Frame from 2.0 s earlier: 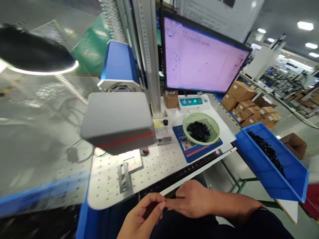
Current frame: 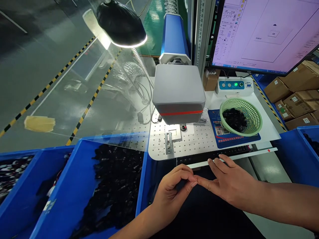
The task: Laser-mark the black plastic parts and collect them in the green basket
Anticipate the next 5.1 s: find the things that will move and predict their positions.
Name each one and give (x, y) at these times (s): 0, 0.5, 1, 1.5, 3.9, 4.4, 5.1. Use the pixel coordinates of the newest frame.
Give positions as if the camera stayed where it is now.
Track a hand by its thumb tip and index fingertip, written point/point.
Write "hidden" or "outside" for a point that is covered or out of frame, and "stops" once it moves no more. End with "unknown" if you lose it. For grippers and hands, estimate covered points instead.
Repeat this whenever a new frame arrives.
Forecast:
left hand: (193, 183)/(197, 183) (196, 189)/(198, 193) (198, 194)/(201, 197) (198, 200)/(204, 199) unknown
right hand: (212, 187)/(193, 176) (218, 193)/(195, 184) (218, 198)/(196, 190) (217, 211)/(196, 194) (229, 133)/(232, 135) (213, 162)/(213, 170) (210, 164)/(208, 173)

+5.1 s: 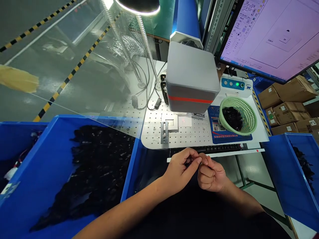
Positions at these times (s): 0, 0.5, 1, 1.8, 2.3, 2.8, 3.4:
left hand: (201, 159)/(201, 162) (202, 166)/(202, 173) (201, 168)/(200, 176) (201, 171)/(200, 177) (199, 168)/(200, 177) (202, 177)/(205, 186) (179, 179)/(177, 186)
right hand: (208, 156)/(204, 165) (206, 170)/(205, 172) (206, 173)/(206, 174) (207, 174)/(207, 175) (205, 171)/(207, 173) (210, 159)/(210, 162) (218, 155)/(218, 164)

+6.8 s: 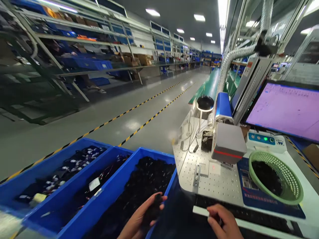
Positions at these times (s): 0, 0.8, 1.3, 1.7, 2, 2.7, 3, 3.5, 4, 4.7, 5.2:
handful of black plastic parts: (153, 210) (180, 220) (150, 233) (154, 216) (153, 216) (154, 216) (154, 215) (155, 213) (170, 224) (178, 231) (187, 222)
small round black plastic part: hidden (211, 181) (214, 163) stops
left hand: (156, 196)/(160, 195) (184, 205)/(191, 210) (152, 223)/(158, 217) (156, 210)/(163, 205) (156, 209)/(161, 204) (156, 209)/(161, 203) (156, 208)/(162, 203) (155, 208)/(162, 202) (173, 214)/(177, 211) (184, 230)/(183, 223) (193, 215)/(194, 205)

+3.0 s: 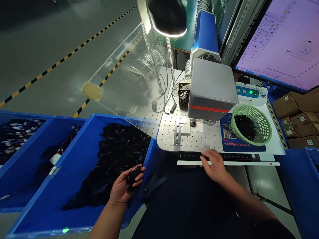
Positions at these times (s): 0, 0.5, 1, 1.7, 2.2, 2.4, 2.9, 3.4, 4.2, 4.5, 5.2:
handful of black plastic parts: (133, 176) (133, 175) (152, 179) (160, 184) (168, 177) (170, 177) (175, 171) (161, 175) (139, 175) stops
small round black plastic part: (193, 123) (193, 123) (193, 123) (193, 123) (194, 123) (208, 122) hidden hidden hidden hidden hidden
small round black plastic part: hidden hidden hidden hidden hidden hidden hidden (190, 134) (194, 124) stops
left hand: (134, 171)/(140, 165) (133, 171)/(139, 165) (155, 172)/(159, 168) (166, 182)/(166, 176) (173, 171)/(174, 162) (174, 168)/(178, 162) (177, 158)/(183, 162) (164, 162)/(170, 161) (142, 165)/(142, 167) stops
right hand: (202, 156)/(200, 152) (201, 166)/(199, 159) (205, 147)/(204, 145) (201, 130)/(202, 130) (193, 123)/(194, 123) (210, 123)/(211, 123) (188, 165)/(187, 159) (190, 138)/(189, 136) (193, 127)/(195, 124) stops

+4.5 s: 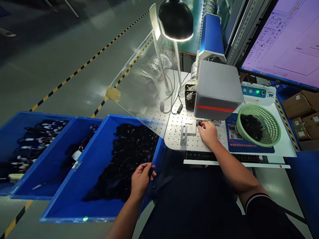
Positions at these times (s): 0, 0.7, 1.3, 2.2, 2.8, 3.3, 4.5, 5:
handful of black plastic parts: (150, 172) (150, 173) (149, 172) (149, 172) (150, 168) (165, 173) (180, 170) (145, 169)
small round black plastic part: hidden hidden hidden hidden hidden hidden (186, 160) (199, 125)
left hand: (151, 163)/(152, 165) (152, 163)/(152, 165) (152, 163)/(152, 165) (151, 163)/(149, 161) (152, 161)/(153, 160) (166, 166)/(168, 166) (185, 158)/(185, 163) (154, 161)/(153, 160)
right hand: (199, 126)/(200, 125) (199, 126)/(200, 126) (203, 133)/(204, 128) (209, 159)/(207, 155) (213, 137)/(211, 137) (207, 132)/(206, 130) (185, 167)/(184, 163) (200, 126)/(199, 126)

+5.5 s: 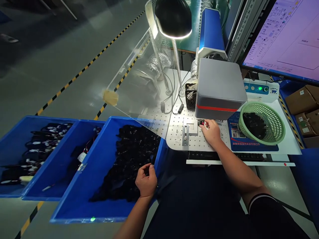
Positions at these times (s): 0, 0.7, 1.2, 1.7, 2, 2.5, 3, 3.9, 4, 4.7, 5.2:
handful of black plastic parts: (147, 172) (147, 171) (147, 171) (147, 170) (147, 170) (147, 171) (143, 172) (143, 171) (149, 167) (179, 169) (173, 168)
left hand: (151, 166)/(150, 165) (151, 165)/(150, 165) (151, 165)/(150, 165) (151, 165)/(150, 164) (151, 165)/(151, 165) (152, 165)/(151, 165) (149, 169)/(141, 166) (149, 164)/(143, 161) (155, 163)/(148, 159) (188, 170)/(182, 163) (180, 169)/(174, 159)
right hand: (201, 125)/(203, 122) (200, 125)/(201, 122) (201, 126)/(202, 122) (209, 160)/(207, 156) (209, 163)/(207, 158) (212, 157)/(210, 154) (213, 136)/(212, 135) (201, 125)/(201, 122) (201, 123)/(200, 122) (222, 142)/(222, 137) (194, 150)/(194, 150)

